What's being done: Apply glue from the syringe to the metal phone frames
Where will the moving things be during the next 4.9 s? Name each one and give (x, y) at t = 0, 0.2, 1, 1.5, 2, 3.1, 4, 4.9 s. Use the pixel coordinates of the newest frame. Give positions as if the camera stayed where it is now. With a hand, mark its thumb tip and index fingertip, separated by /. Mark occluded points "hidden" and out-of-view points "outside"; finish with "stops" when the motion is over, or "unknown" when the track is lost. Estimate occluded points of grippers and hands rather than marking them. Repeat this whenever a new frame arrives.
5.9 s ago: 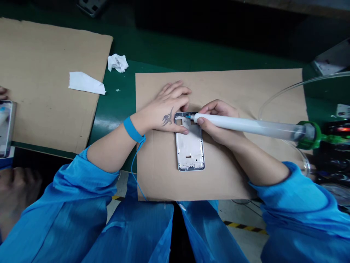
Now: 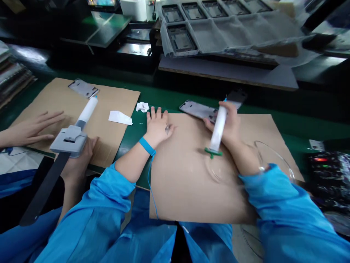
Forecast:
white glue syringe with green cap: (219, 128) (229, 163) (258, 151) (266, 148) (247, 155) (246, 153) stops
silver metal phone frame: (199, 111) (194, 142) (201, 170) (197, 167) (201, 159) (199, 162) stops
left hand: (176, 127)/(168, 111) (170, 126)/(178, 119) (192, 152)/(191, 139) (195, 168)/(204, 151) (197, 158)/(184, 148) (201, 158)/(195, 141) stops
right hand: (204, 122)/(216, 105) (206, 149)/(210, 136) (227, 137)/(213, 130) (237, 127)/(230, 123) (224, 143)/(220, 125) (203, 148)/(208, 142) stops

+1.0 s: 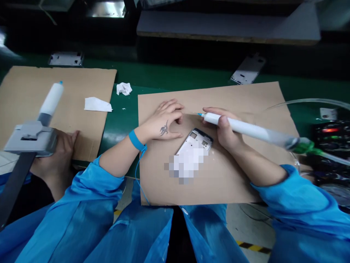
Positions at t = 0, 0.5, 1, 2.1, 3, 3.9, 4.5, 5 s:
white glue syringe with green cap: (253, 130) (262, 125) (239, 137) (238, 134) (236, 134) (239, 133) (243, 132) (245, 130)
silver metal phone frame: (191, 155) (188, 152) (190, 144) (189, 148) stops
left hand: (182, 137)/(180, 123) (185, 155)/(195, 135) (186, 144)/(172, 134) (190, 144)/(184, 125) stops
right hand: (217, 118)/(203, 111) (230, 104)/(223, 99) (214, 125)/(210, 103) (191, 132)/(197, 125) (189, 134)/(195, 125) (190, 133)/(196, 126) (191, 131)/(198, 126) (194, 129)/(200, 125)

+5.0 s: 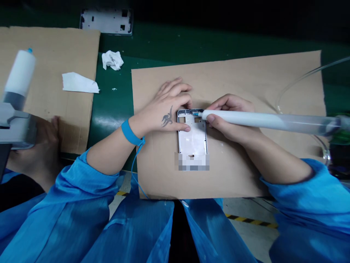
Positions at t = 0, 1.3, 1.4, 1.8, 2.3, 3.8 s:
white glue syringe with green cap: (272, 121) (264, 121) (263, 122) (269, 120) (271, 119) (249, 98)
silver metal phone frame: (192, 140) (192, 139) (193, 139) (192, 139) (192, 140) (220, 73)
left hand: (195, 136)/(188, 112) (195, 136)/(189, 113) (195, 136)/(189, 113) (195, 136)/(189, 113) (195, 136)/(189, 113) (184, 109)/(184, 89)
right hand: (201, 117)/(208, 112) (198, 116)/(205, 110) (198, 116)/(204, 110) (198, 116)/(208, 110) (201, 115)/(209, 111) (221, 79)/(234, 57)

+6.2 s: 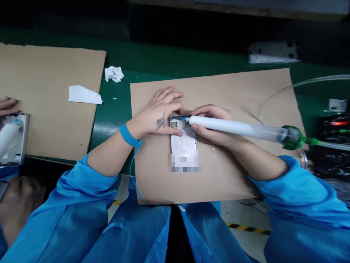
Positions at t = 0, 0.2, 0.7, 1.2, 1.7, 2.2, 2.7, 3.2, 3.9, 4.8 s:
white glue syringe with green cap: (241, 128) (243, 125) (241, 127) (242, 126) (245, 125) (248, 124) (250, 122) (250, 122) (250, 121) (245, 123)

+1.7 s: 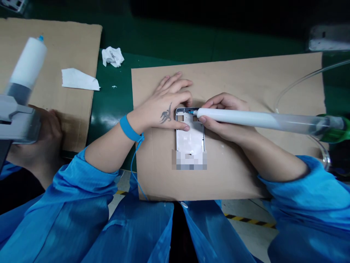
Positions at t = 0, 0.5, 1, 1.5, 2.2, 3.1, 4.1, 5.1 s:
white glue syringe with green cap: (265, 120) (269, 119) (272, 116) (273, 116) (273, 115) (267, 118) (281, 118) (206, 86)
silver metal phone frame: (190, 138) (190, 138) (189, 138) (190, 139) (189, 139) (190, 139) (189, 122) (205, 34)
brown cardboard sheet: (226, 128) (226, 128) (226, 128) (226, 128) (226, 128) (226, 128) (226, 128) (215, 140)
left hand: (193, 134)/(187, 110) (192, 136)/(188, 110) (192, 135)/(187, 110) (193, 135)/(187, 111) (193, 136)/(187, 111) (191, 135)/(190, 111) (194, 103)/(183, 79) (186, 118)/(174, 77)
right hand: (194, 119)/(202, 111) (194, 119)/(204, 111) (195, 118)/(206, 111) (196, 117)/(206, 110) (195, 116)/(207, 110) (195, 115)/(206, 109) (217, 113)/(216, 103) (189, 72)/(196, 49)

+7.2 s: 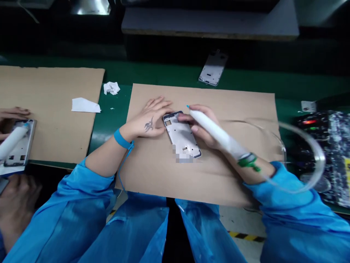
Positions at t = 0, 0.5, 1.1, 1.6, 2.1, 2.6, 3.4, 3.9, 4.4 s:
white glue syringe with green cap: (220, 135) (239, 130) (224, 132) (221, 132) (222, 132) (225, 132) (229, 131) stops
silver metal phone frame: (182, 137) (177, 144) (174, 144) stops
left hand: (166, 128)/(174, 112) (176, 138)/(174, 121) (180, 142)/(177, 123) stops
right hand: (191, 131)/(188, 110) (191, 124)/(188, 117) (179, 131)/(185, 124) (179, 131)/(184, 123) (178, 131)/(184, 125) (178, 131)/(184, 126) (180, 131)/(186, 126) stops

